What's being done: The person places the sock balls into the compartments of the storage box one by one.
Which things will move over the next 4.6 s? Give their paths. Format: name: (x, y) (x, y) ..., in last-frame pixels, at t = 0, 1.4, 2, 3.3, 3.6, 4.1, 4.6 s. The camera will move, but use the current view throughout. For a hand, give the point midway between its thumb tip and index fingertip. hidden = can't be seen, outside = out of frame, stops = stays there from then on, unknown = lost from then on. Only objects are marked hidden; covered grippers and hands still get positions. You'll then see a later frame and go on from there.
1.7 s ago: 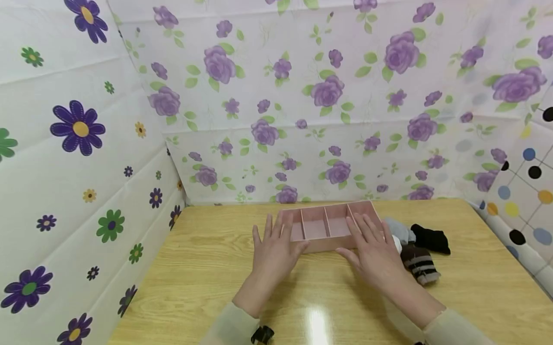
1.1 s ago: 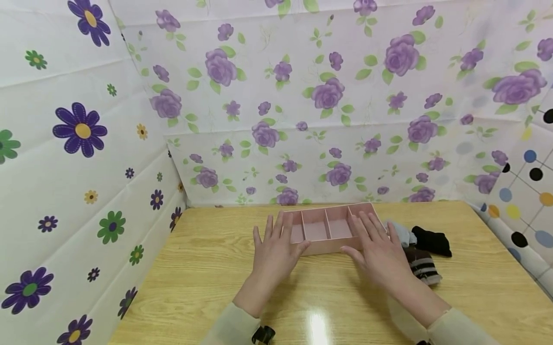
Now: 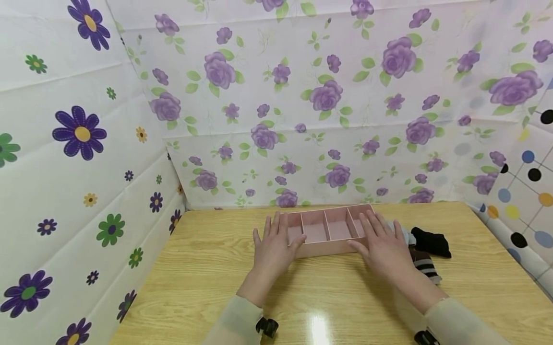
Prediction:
pink four-compartment storage box: (327, 231) (326, 231) (324, 232) (313, 237) stops
right hand: (349, 226) (352, 230) (350, 233) (340, 244) stops

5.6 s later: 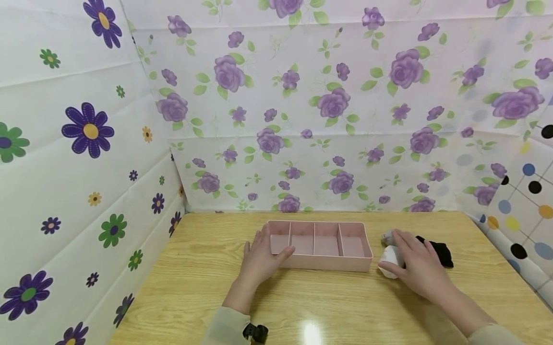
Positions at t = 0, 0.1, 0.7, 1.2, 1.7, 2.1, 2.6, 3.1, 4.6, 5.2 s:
white sock ball: (391, 261) (391, 261) (391, 261) (391, 260) (392, 258) (393, 250) (391, 237) (377, 231) (353, 237) (353, 247)
right hand: (379, 244) (381, 246) (385, 255) (382, 257) (382, 254) (383, 248) (381, 236) (368, 229) (345, 234) (353, 231)

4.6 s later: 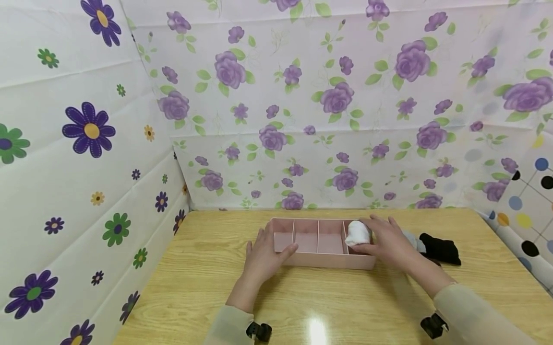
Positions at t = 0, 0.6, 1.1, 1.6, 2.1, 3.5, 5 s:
light grey-blue sock ball: (412, 241) (412, 241) (412, 241) (412, 241) (412, 241) (392, 239) (391, 239)
right hand: (349, 232) (357, 229) (375, 226) (390, 227) (393, 235) (384, 236) (380, 235)

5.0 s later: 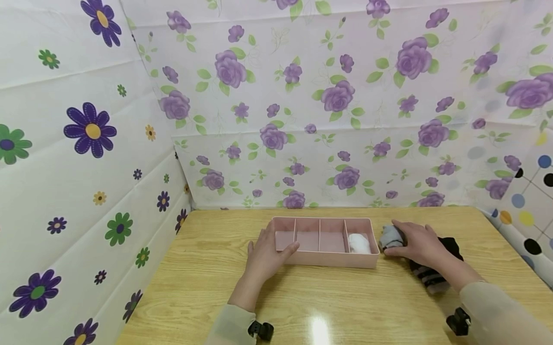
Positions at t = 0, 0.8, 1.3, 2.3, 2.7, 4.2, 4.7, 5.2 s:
light grey-blue sock ball: (391, 238) (396, 236) (402, 233) (372, 225) (356, 226) (333, 233) (331, 239) (332, 241)
right hand: (381, 234) (384, 234) (389, 229) (363, 222) (346, 222) (324, 230) (324, 231) (329, 230)

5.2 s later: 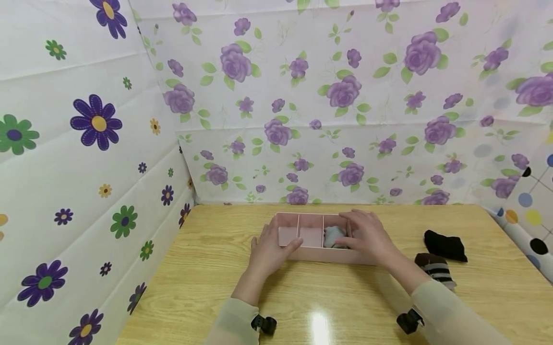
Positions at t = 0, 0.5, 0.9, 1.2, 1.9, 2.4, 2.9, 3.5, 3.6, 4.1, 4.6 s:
brown and grey striped sock ball: (435, 270) (435, 270) (435, 270) (435, 270) (435, 270) (435, 270) (435, 270) (433, 273) (433, 273) (432, 271) (422, 264)
right hand: (333, 227) (355, 227) (378, 234) (393, 238) (414, 252) (419, 263) (420, 266) (420, 267) (420, 267) (420, 265) (411, 258)

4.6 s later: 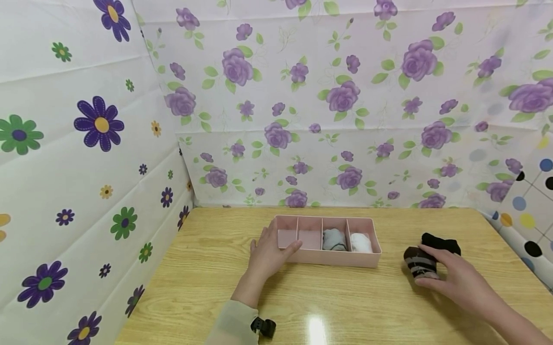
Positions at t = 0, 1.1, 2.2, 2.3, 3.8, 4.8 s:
brown and grey striped sock ball: (421, 264) (383, 238) (343, 226) (338, 226) (316, 225) (310, 239)
right hand: (409, 260) (375, 235) (337, 223) (333, 223) (309, 222) (311, 225)

